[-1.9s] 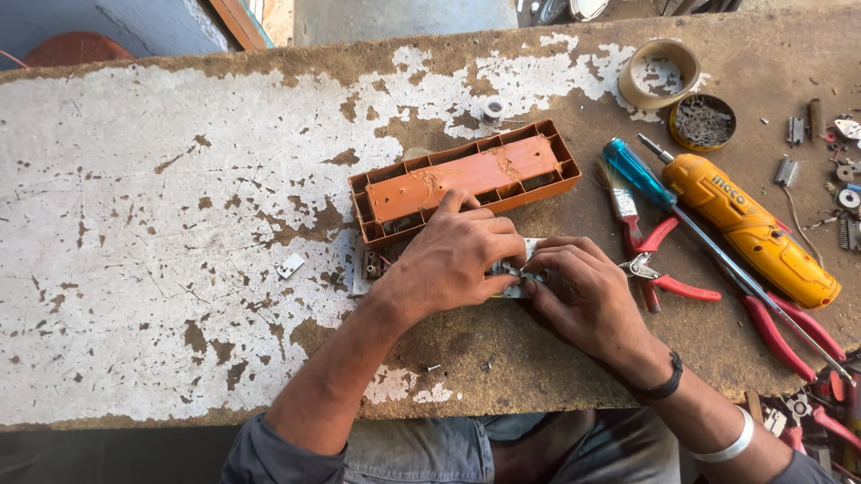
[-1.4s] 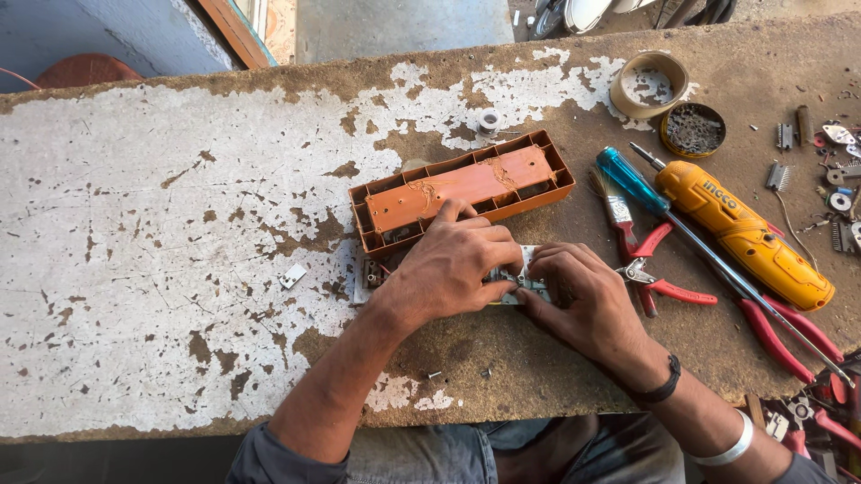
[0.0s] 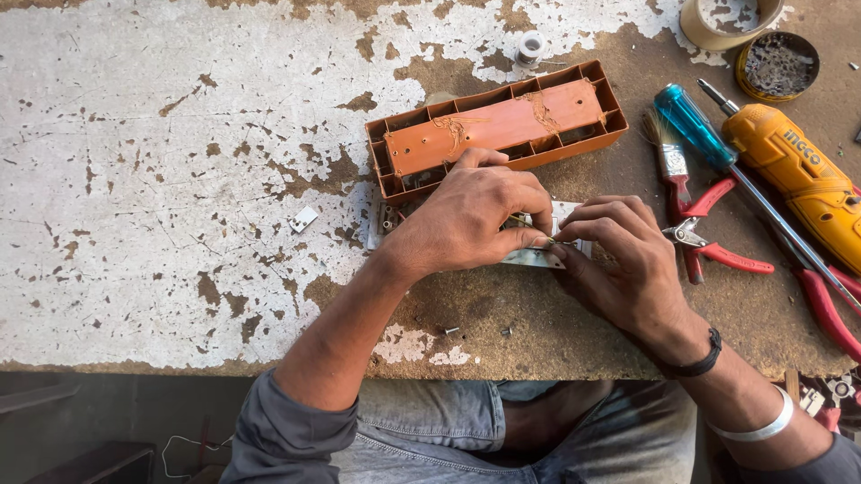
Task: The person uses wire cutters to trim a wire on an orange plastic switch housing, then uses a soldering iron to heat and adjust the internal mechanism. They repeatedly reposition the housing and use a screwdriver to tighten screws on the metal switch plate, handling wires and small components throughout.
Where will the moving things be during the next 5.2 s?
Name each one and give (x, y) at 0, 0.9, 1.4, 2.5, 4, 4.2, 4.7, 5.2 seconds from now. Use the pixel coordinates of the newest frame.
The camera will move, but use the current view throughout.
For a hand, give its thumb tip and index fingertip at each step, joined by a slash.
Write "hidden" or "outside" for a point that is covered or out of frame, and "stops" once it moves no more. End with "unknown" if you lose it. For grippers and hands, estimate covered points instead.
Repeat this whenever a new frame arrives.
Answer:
white switch plate with wiring: (484, 234) (485, 234) (488, 234) (514, 230) (495, 229) (496, 228) (524, 247) (484, 241)
left hand: (545, 252)/(543, 235) (543, 248)/(541, 237) (542, 248)/(542, 236) (520, 237)/(524, 224) (465, 231)/(468, 219) (471, 234)/(473, 219) (528, 242)/(535, 228) (539, 242)/(539, 234)
right hand: (553, 255)/(566, 232) (551, 257)/(564, 236) (562, 245)/(568, 237) (577, 263)/(573, 245) (563, 275)/(553, 248) (566, 274)/(558, 249) (594, 262)/(584, 229) (559, 255)/(569, 223)

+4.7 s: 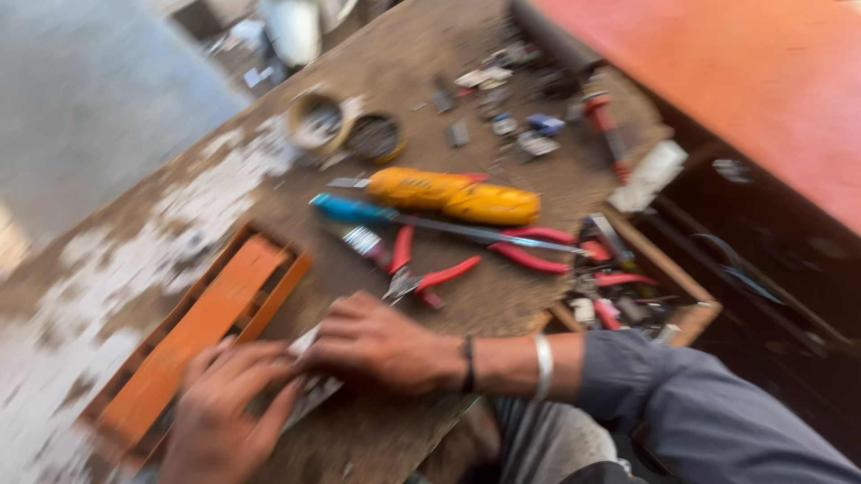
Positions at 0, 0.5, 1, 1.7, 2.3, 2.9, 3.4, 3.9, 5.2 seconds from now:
white switch plate with wiring: (276, 403) (243, 424) (247, 411) (248, 416) (249, 418) (254, 418) (256, 416) (252, 413) (247, 412)
left hand: (291, 387)/(287, 373) (286, 389)/(284, 382) (285, 396)/(283, 387) (271, 364)/(268, 356) (260, 357)/(261, 349) (263, 358)/(259, 347) (265, 359)/(258, 350) (259, 356)/(258, 350) (254, 359)/(256, 350)
right hand: (329, 374)/(301, 359) (312, 383)/(292, 361) (309, 375)/(305, 365) (311, 373)/(298, 349) (323, 406)/(305, 377) (329, 427)/(283, 394) (323, 415)/(282, 389) (323, 410)/(277, 402) (323, 411)/(275, 411)

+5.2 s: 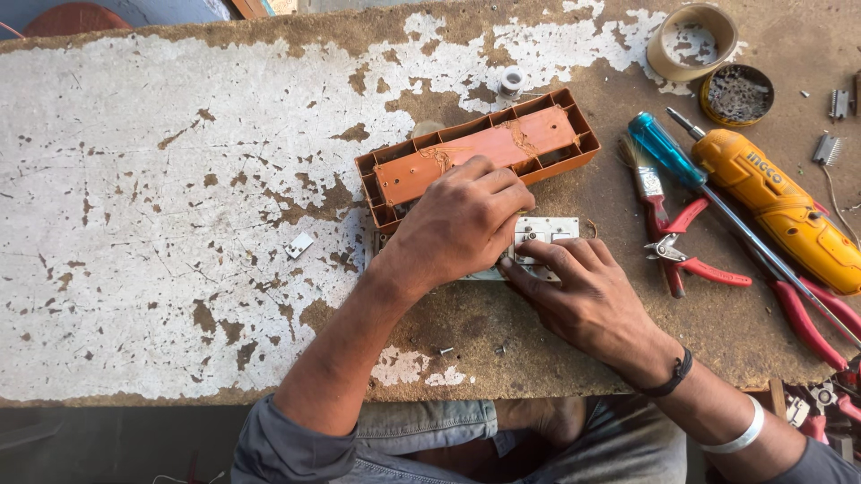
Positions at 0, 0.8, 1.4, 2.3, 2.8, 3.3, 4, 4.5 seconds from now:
left hand: (518, 214)/(522, 207) (518, 216)/(521, 207) (521, 236)/(529, 230) (525, 267)/(522, 256) (520, 267)/(515, 255) (520, 261)/(514, 252) (528, 262)/(523, 247) (484, 175)/(467, 114)
right hand: (527, 297)/(502, 268) (526, 297)/(493, 270) (526, 291)/(518, 254) (529, 279)/(542, 255) (535, 284)/(543, 256) (539, 277)/(544, 255) (535, 281)/(540, 259) (533, 272)/(542, 254)

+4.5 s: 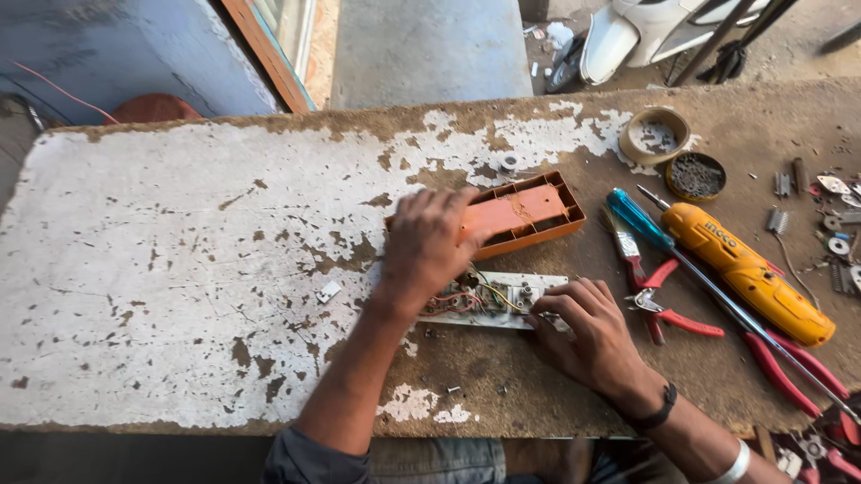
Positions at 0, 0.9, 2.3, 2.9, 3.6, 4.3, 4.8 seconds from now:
left hand: (485, 238)/(470, 188) (503, 256)/(503, 191) (535, 297)/(532, 260) (525, 313)/(522, 307) (525, 316)/(526, 305) (525, 304)/(521, 305) (525, 298)/(524, 296)
right hand: (531, 322)/(538, 305) (532, 324)/(535, 307) (545, 316)/(548, 297) (542, 317)/(549, 298) (539, 320)/(543, 303) (545, 304)/(551, 300) (660, 347)/(643, 249)

